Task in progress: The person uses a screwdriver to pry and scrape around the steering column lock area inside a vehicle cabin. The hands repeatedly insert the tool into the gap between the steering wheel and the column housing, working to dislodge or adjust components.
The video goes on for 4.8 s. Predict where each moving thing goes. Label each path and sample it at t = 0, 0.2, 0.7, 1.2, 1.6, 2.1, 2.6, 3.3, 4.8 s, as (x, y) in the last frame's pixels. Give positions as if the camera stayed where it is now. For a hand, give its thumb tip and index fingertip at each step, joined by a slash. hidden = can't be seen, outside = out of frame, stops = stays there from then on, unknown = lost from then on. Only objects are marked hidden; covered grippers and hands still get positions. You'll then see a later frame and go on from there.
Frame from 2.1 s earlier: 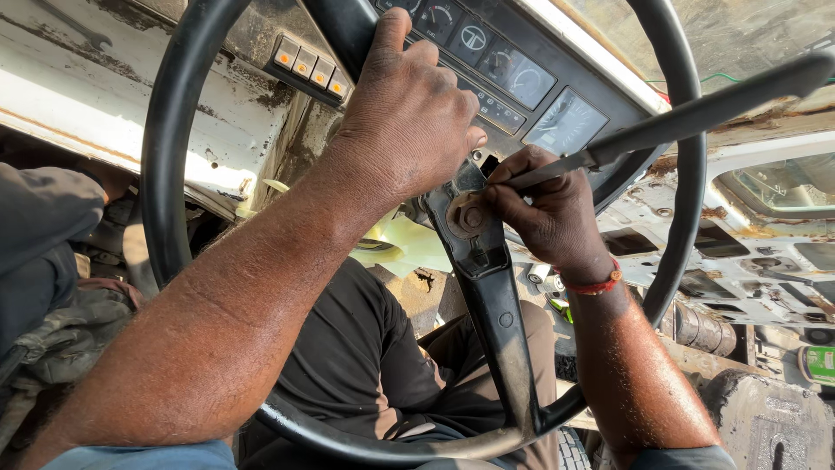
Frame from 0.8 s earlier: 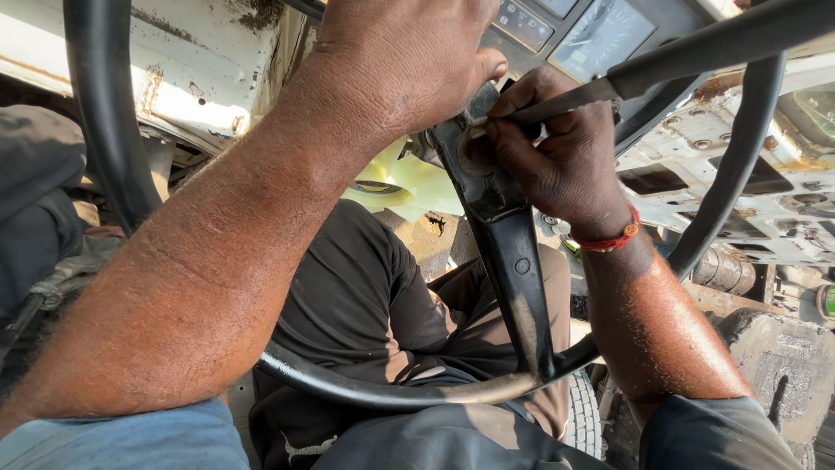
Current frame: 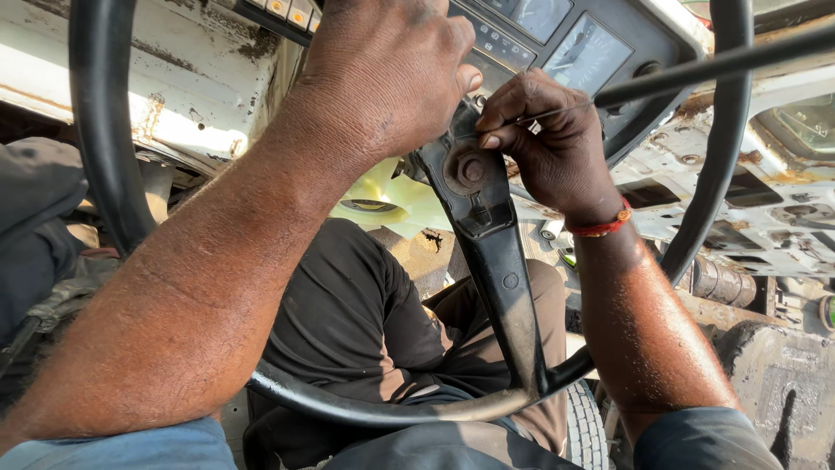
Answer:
black-handled knife-like tool: (659, 84) (663, 87) (657, 69) (660, 75) (651, 59) (650, 53) (683, 36) (671, 76) (675, 91)
left hand: (475, 70)/(432, 32) (478, 73)/(431, 43) (483, 72)/(438, 37) (480, 79)/(437, 43) (476, 80)/(429, 42) (477, 82)/(435, 42) (470, 85)/(426, 55) (467, 81)/(422, 56) (464, 74)/(421, 50)
right hand: (471, 135)/(484, 130) (475, 137)/(486, 130) (477, 126)/(487, 125) (482, 128)/(491, 126) (477, 137)/(489, 133) (482, 140)/(493, 136) (498, 130)/(499, 121) (489, 133)/(490, 126) (483, 106)/(496, 100)

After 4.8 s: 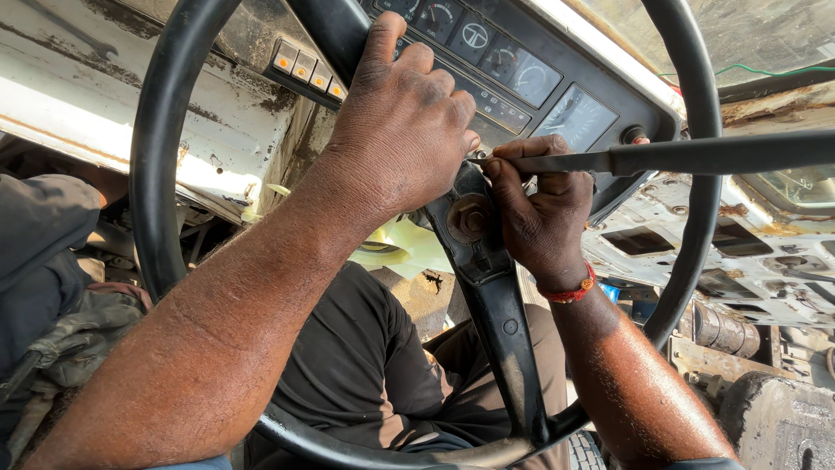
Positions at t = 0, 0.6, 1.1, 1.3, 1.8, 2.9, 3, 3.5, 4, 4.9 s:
black-handled knife-like tool: (659, 157) (655, 196) (648, 191) (646, 185) (643, 189) (627, 135) (617, 131) (648, 106) (633, 110) (638, 169)
right hand: (490, 161)/(501, 157) (485, 170)/(494, 165) (474, 179)/(479, 177) (476, 178)/(481, 174) (474, 183)/(480, 178) (457, 213)/(468, 205) (458, 223)/(467, 213) (504, 183)/(511, 172) (508, 196)/(513, 192) (501, 222)/(502, 213)

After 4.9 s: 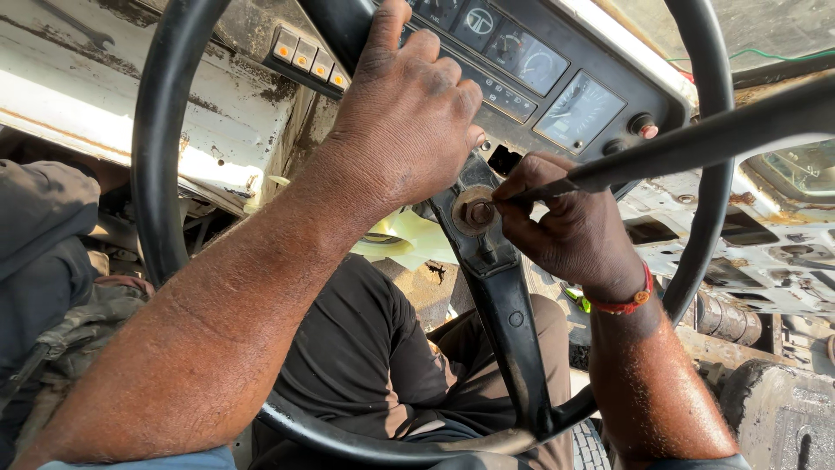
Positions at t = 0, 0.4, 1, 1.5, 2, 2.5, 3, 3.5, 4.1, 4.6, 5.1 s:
black-handled knife-like tool: (652, 158) (660, 129) (638, 110) (645, 101) (629, 98) (642, 108) (673, 126) (649, 112) (671, 120) (671, 127) (662, 200)
right hand: (508, 214)/(509, 204) (529, 186)/(528, 187) (499, 222)/(508, 214) (521, 196)/(519, 189) (507, 207)/(506, 200) (505, 196)/(507, 195) (512, 192)/(518, 190) (489, 198)/(499, 194) (527, 182)/(525, 184) (511, 206)/(517, 207) (499, 235)/(503, 226)

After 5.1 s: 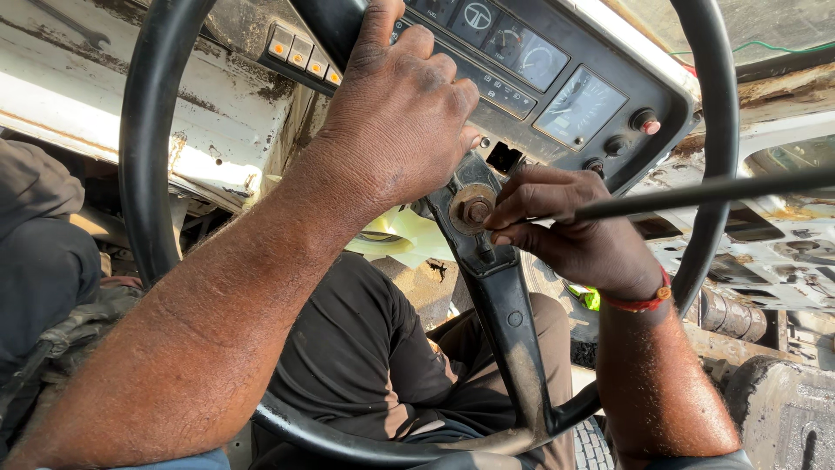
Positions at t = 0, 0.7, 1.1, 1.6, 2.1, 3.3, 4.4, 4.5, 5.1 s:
black-handled knife-like tool: (659, 201) (674, 183) (666, 226) (666, 207) (671, 195) (666, 203) (651, 273) (653, 274) (669, 310)
right hand: (494, 238)/(498, 228) (518, 223)/(520, 211) (514, 241)/(508, 227) (525, 221)/(513, 215) (526, 198)/(523, 191) (510, 203)/(515, 196) (496, 225)/(502, 218) (490, 227)/(499, 218) (522, 213)/(527, 212)

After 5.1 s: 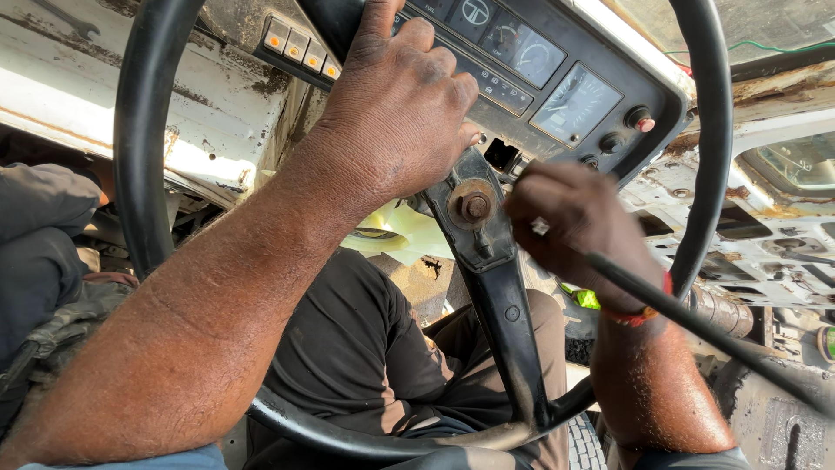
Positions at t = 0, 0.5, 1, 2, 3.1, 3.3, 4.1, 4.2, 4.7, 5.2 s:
black-handled knife-like tool: (665, 305) (674, 234) (664, 251) (655, 265) (670, 253) (673, 238) (609, 342) (635, 334) (672, 246) (657, 189)
right hand: (521, 209)/(526, 208) (525, 198)/(530, 195) (516, 203)/(524, 199) (498, 230)/(506, 228) (503, 224)/(510, 218) (501, 224)/(510, 219) (486, 235)/(495, 227) (494, 238)/(501, 232) (515, 200)/(522, 197) (496, 211)/(496, 198)

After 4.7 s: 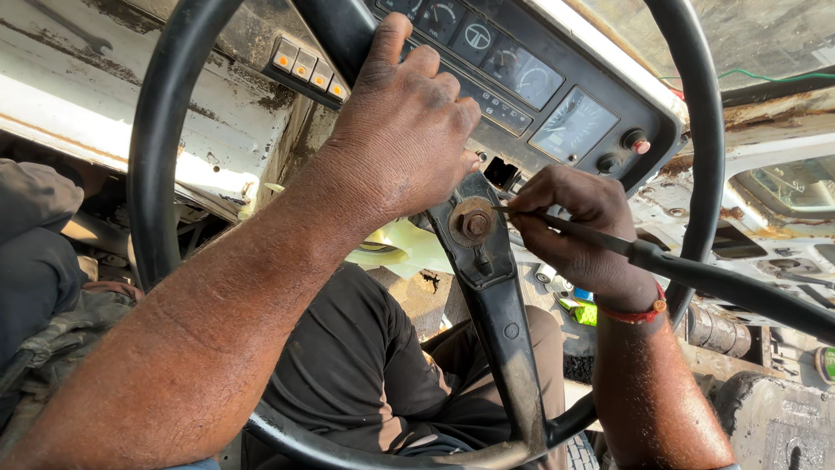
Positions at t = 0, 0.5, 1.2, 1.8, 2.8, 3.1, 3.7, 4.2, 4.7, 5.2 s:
black-handled knife-like tool: (668, 265) (654, 210) (662, 212) (662, 217) (659, 251) (638, 321) (648, 325) (664, 262) (665, 264) (656, 256)
right hand: (517, 216)/(523, 214) (499, 226)/(499, 214) (500, 219)/(513, 213) (505, 218)/(522, 215) (491, 219)/(504, 213) (481, 228)/(496, 224) (522, 218)/(528, 214) (535, 191)/(539, 187) (540, 192)/(541, 186) (528, 216)/(519, 200)

